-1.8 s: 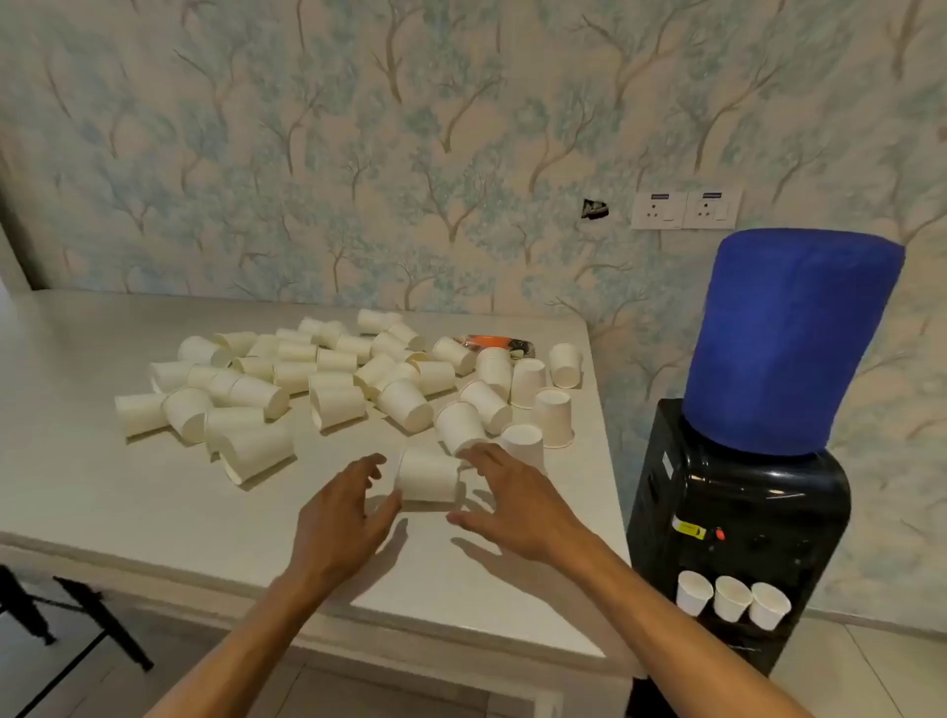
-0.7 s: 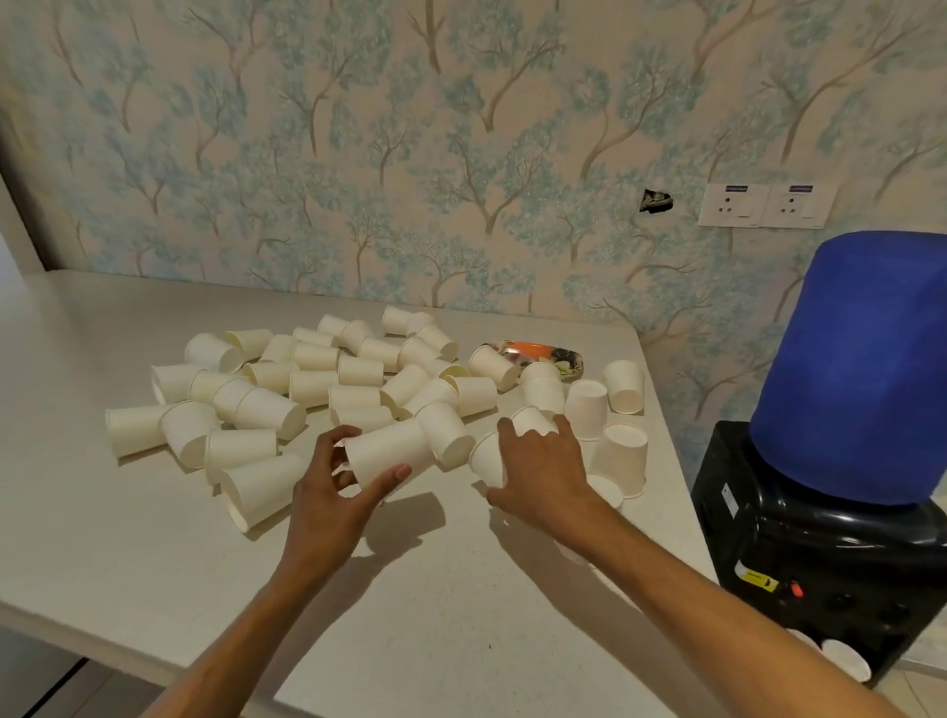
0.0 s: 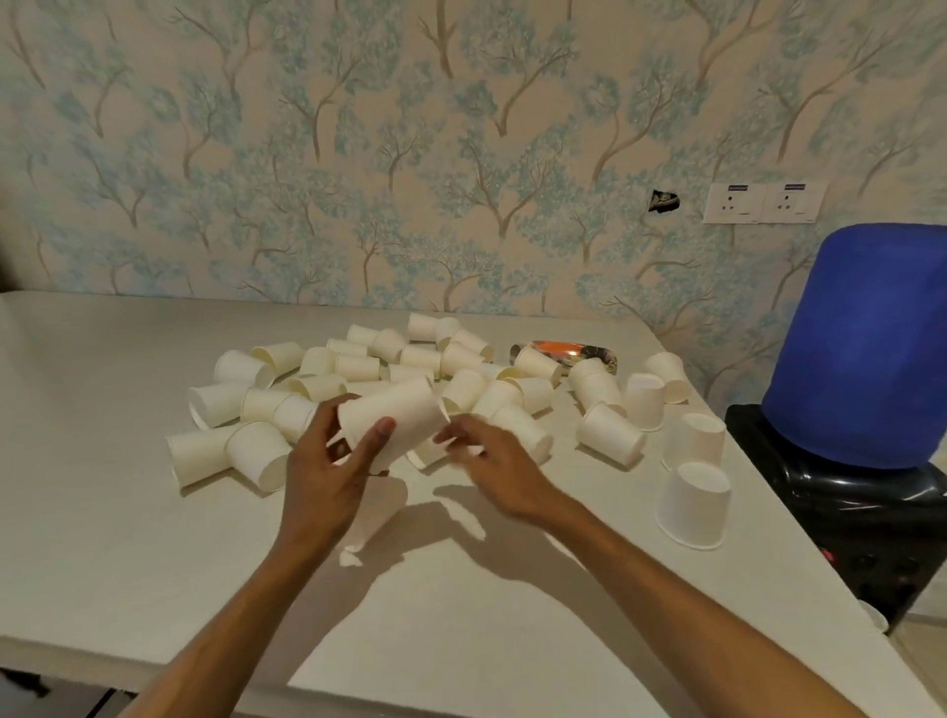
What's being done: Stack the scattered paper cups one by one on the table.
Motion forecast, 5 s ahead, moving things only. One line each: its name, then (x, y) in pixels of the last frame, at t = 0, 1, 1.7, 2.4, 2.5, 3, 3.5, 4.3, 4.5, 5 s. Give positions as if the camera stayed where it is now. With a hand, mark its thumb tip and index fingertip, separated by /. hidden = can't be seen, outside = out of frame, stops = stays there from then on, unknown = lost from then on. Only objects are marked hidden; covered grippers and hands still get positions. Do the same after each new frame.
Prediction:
stack of white paper cups: (392, 420) (351, 423) (338, 412) (258, 400) (246, 395) (208, 388) (190, 387) (145, 373) (139, 371) (150, 378)
white paper cup: (428, 449) (399, 420) hidden hidden hidden hidden hidden hidden hidden hidden
white paper cup: (432, 417) (432, 417) (422, 389) hidden hidden hidden hidden hidden hidden hidden
white paper cup: (373, 509) (373, 509) (373, 509) (327, 455) (340, 430) (313, 367) hidden hidden hidden hidden
white paper cup: (259, 453) (259, 453) (259, 453) (259, 453) (259, 453) (259, 453) (259, 453) (259, 453) (220, 460) hidden
white paper cup: (198, 454) (198, 454) (198, 454) (198, 454) hidden hidden hidden hidden hidden (176, 455)
left hand: (385, 418)/(366, 400) (340, 424)/(334, 403) (328, 416)/(315, 399) (240, 403)/(239, 388) (228, 401)/(228, 386) (191, 393)/(199, 380) (167, 390)/(180, 378) (117, 375)/(129, 367) (106, 371)/(120, 365) (116, 379)/(126, 374)
right hand: (445, 446)/(434, 424) (413, 378)/(400, 386) (408, 415)/(427, 363) (322, 478)/(332, 426) (329, 449)/(356, 400) (315, 363)/(342, 339) (230, 478)/(252, 422) (210, 400)/(216, 379) (194, 471)/(187, 422) (142, 464)/(201, 405)

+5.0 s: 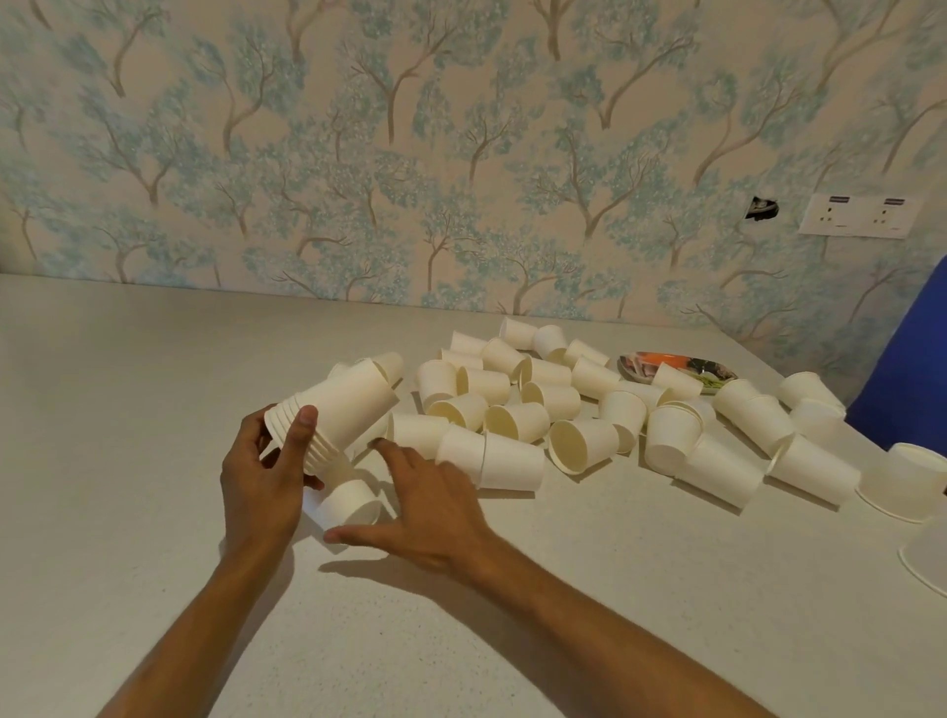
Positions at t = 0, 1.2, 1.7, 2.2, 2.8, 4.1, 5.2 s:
stack of white paper cups: (333, 415) (435, 414) (428, 416) (420, 403) (460, 433) (531, 433) (482, 418)
white paper cup: (512, 463) (546, 461) (538, 391) (446, 383) hidden hidden hidden
white paper cup: (460, 453) (460, 453) (460, 453) (450, 468) (516, 408) hidden hidden
white paper cup: (583, 444) (583, 444) (583, 444) (583, 444) hidden hidden (565, 368)
left hand: (302, 418)/(282, 405) (401, 404)/(394, 396) (400, 408)/(395, 396) (384, 398)/(382, 392) (442, 412)/(437, 408) (497, 412)/(497, 418) (443, 407)/(460, 425)
right hand: (331, 526)/(370, 442) (499, 486)/(508, 427) (534, 404)/(559, 361) (430, 508)/(462, 433) (535, 403)/(547, 387) (552, 404)/(539, 396) (561, 375)/(572, 343)

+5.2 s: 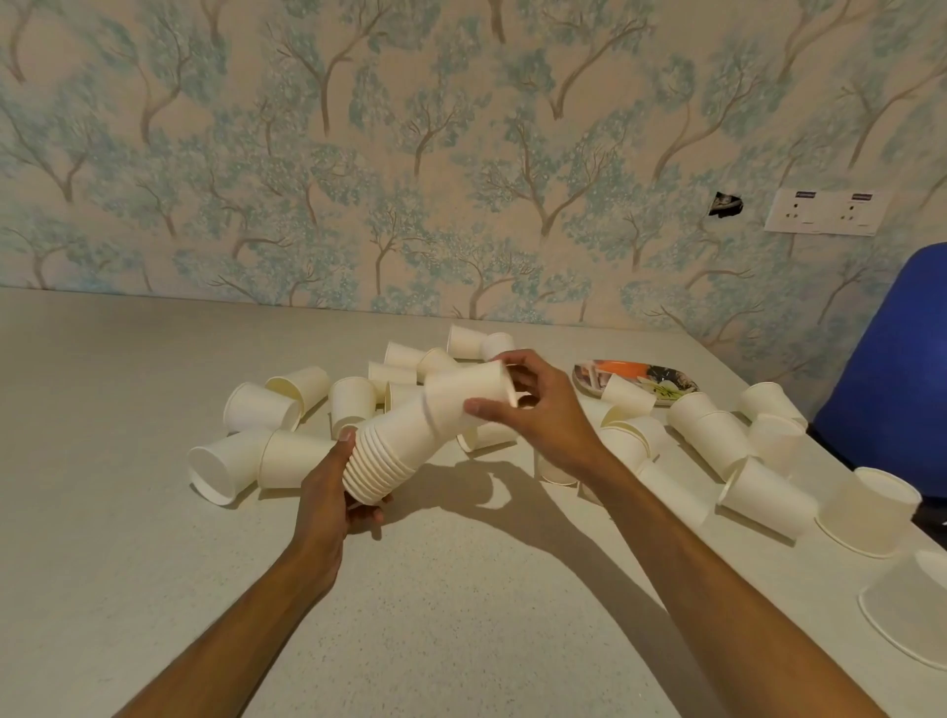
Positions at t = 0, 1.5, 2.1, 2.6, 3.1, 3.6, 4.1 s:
stack of white paper cups: (394, 449) (382, 433) (299, 406) (287, 408) (244, 392) (194, 398) (192, 410)
white paper cup: (294, 460) (294, 460) (294, 460) (294, 460) (294, 460) (226, 430) (41, 355)
white paper cup: (488, 435) (413, 402) hidden hidden hidden hidden hidden
white paper cup: hidden hidden (382, 452) (388, 353) (268, 362) hidden hidden
left hand: (344, 438)/(369, 457) (317, 428)/(351, 445) (220, 420)/(264, 427) (206, 414)/(243, 427) (154, 394)/(204, 410) (104, 403)/(153, 414) (122, 409)/(160, 419)
right hand: (470, 403)/(490, 362) (433, 347)/(403, 365) (379, 483)/(379, 422) (423, 339)/(438, 324) (334, 358)/(332, 359) (300, 443)/(330, 402) (223, 357)/(241, 327)

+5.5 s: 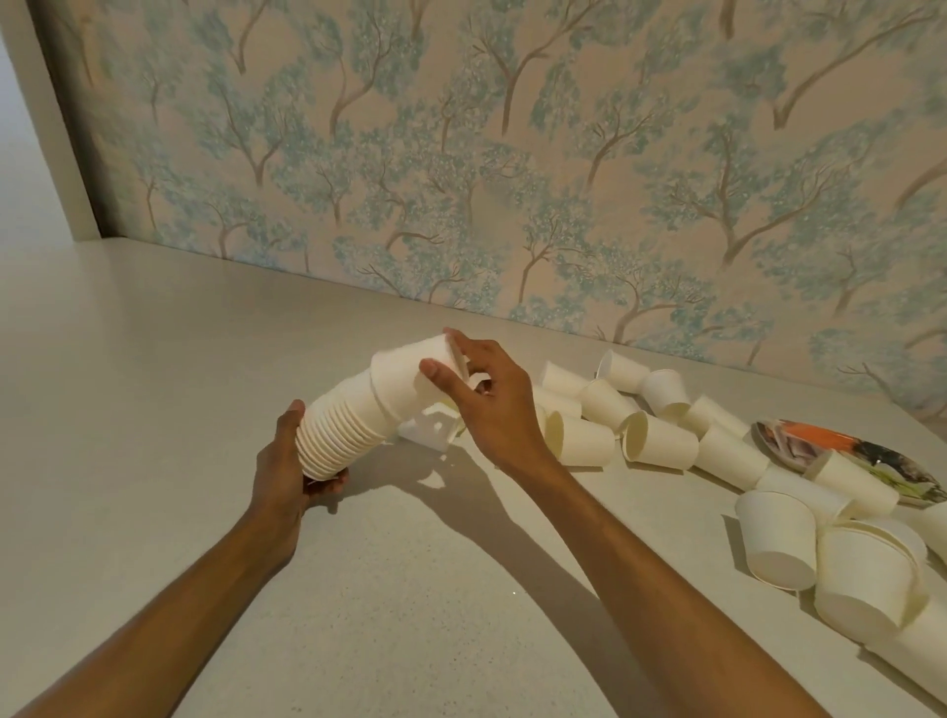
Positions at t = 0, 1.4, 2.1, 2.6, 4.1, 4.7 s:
stack of white paper cups: (349, 423) (366, 370) (360, 358) (372, 370) (466, 395) (472, 382)
white paper cup: (429, 429) (380, 333) (392, 329) hidden hidden hidden
white paper cup: (454, 391) (454, 391) (430, 377) (472, 317) hidden hidden
white paper cup: (524, 431) (524, 431) (524, 431) (524, 431) (522, 364) hidden
left hand: (298, 408)/(338, 437) (321, 375)/(358, 404) (313, 372)/(355, 398) (324, 376)/(363, 409) (413, 383)/(437, 409) (409, 382)/(435, 405)
right hand: (431, 359)/(445, 330) (419, 315)/(414, 318) (397, 382)/(419, 349) (471, 298)/(473, 288) (524, 353)/(541, 331) (564, 468)/(577, 413)

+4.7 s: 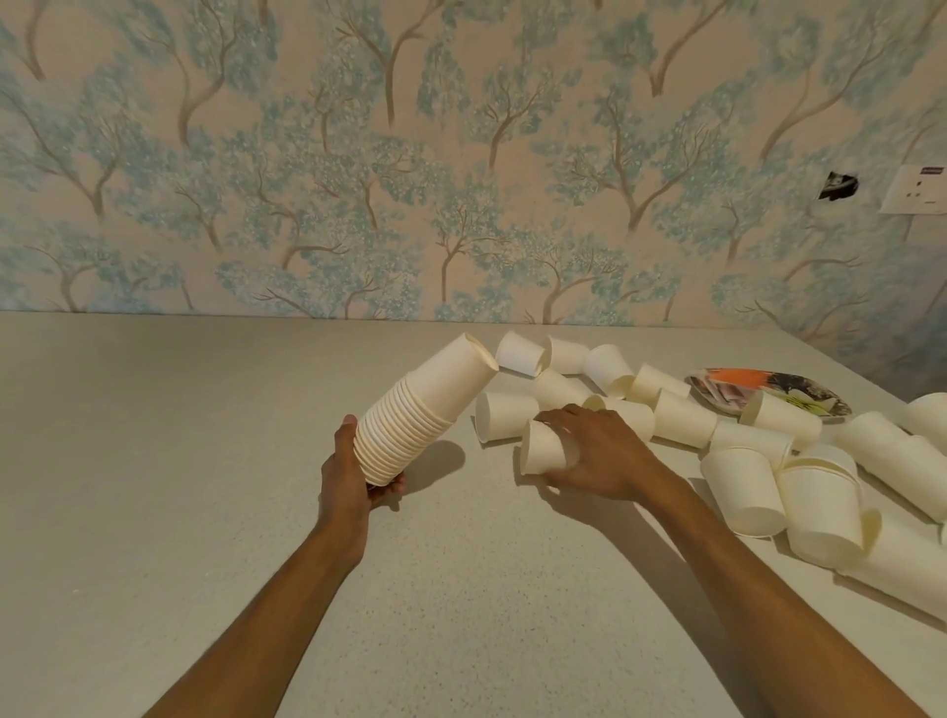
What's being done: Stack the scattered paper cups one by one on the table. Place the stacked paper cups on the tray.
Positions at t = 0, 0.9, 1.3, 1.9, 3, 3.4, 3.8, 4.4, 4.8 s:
stack of white paper cups: (423, 410) (470, 420) (551, 394) (776, 335) (797, 346) (809, 351) stops
white paper cup: (549, 447) (505, 383) hidden hidden hidden hidden hidden hidden hidden
white paper cup: (901, 563) (901, 563) (901, 563) (901, 563) (901, 563) (901, 563) (901, 563) outside (754, 485)
left hand: (350, 423)/(385, 440) (395, 427)/(418, 439) (478, 419)/(511, 430) (688, 361)/(721, 384) (680, 436)/(679, 439) (674, 439)/(676, 440) (688, 448)/(682, 446) (803, 490)/(767, 462) (756, 454)/(725, 433)
right hand: (537, 475)/(535, 414) (471, 417)/(523, 358) (496, 469)/(532, 399) (710, 409)/(750, 358) (763, 396)/(821, 374) (797, 363)/(847, 350) (797, 470)/(830, 439) (931, 587)/outside (901, 495)/(867, 450)

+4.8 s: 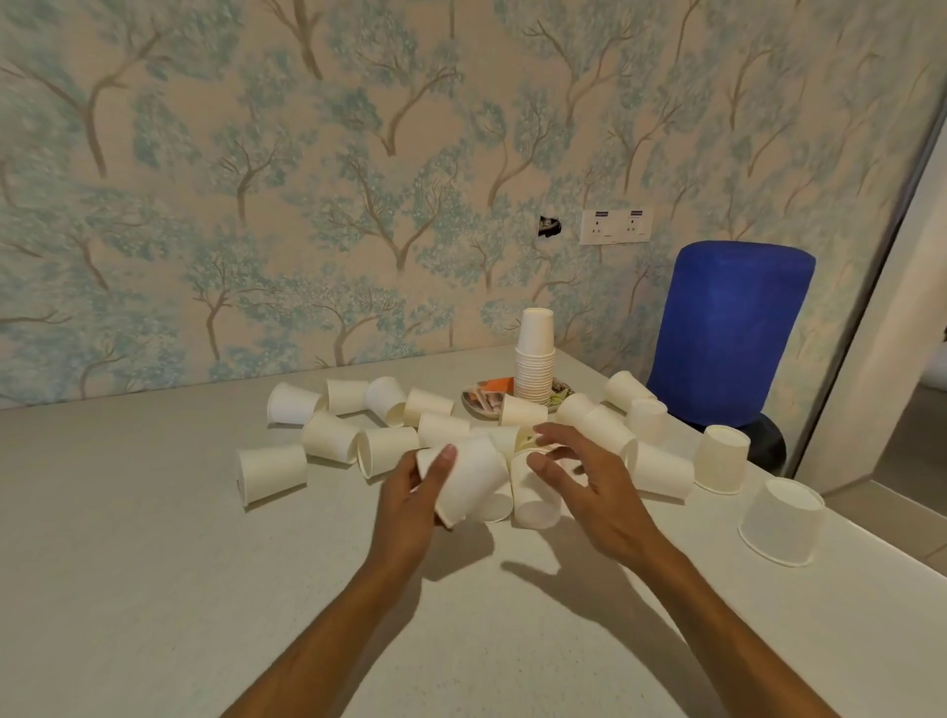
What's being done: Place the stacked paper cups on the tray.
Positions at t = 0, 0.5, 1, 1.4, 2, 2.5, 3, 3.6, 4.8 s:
white paper cup: (463, 478) (417, 502) (415, 511) (386, 501) (387, 499) (291, 504) (258, 508) (234, 502) (210, 500)
white paper cup: (534, 491) (540, 483) (449, 495) (407, 485) hidden hidden hidden hidden hidden
white paper cup: (496, 500) (496, 500) (485, 485) (476, 474) (446, 470) (316, 488) hidden hidden hidden
white paper cup: (388, 450) (388, 450) (388, 450) (388, 450) (388, 450) (382, 451) (378, 431) (271, 482) hidden
white paper cup: (272, 472) (272, 472) (272, 472) (272, 472) (272, 472) (272, 472) (272, 472) hidden (280, 438)
left hand: (449, 453)/(444, 440) (389, 475)/(393, 464) (399, 471)/(405, 465) (359, 471)/(360, 466) (367, 471)/(371, 465) (266, 474)/(259, 473) (232, 479)/(238, 478) (203, 475)/(212, 480) (169, 475)/(171, 486)
right hand: (532, 459)/(530, 428) (526, 494)/(566, 460) (457, 489)/(466, 447) (450, 486)/(485, 443) (460, 452)/(467, 424) (379, 457)/(379, 410) (341, 450)/(359, 399) (270, 417)/(252, 433) (272, 429)/(292, 401)

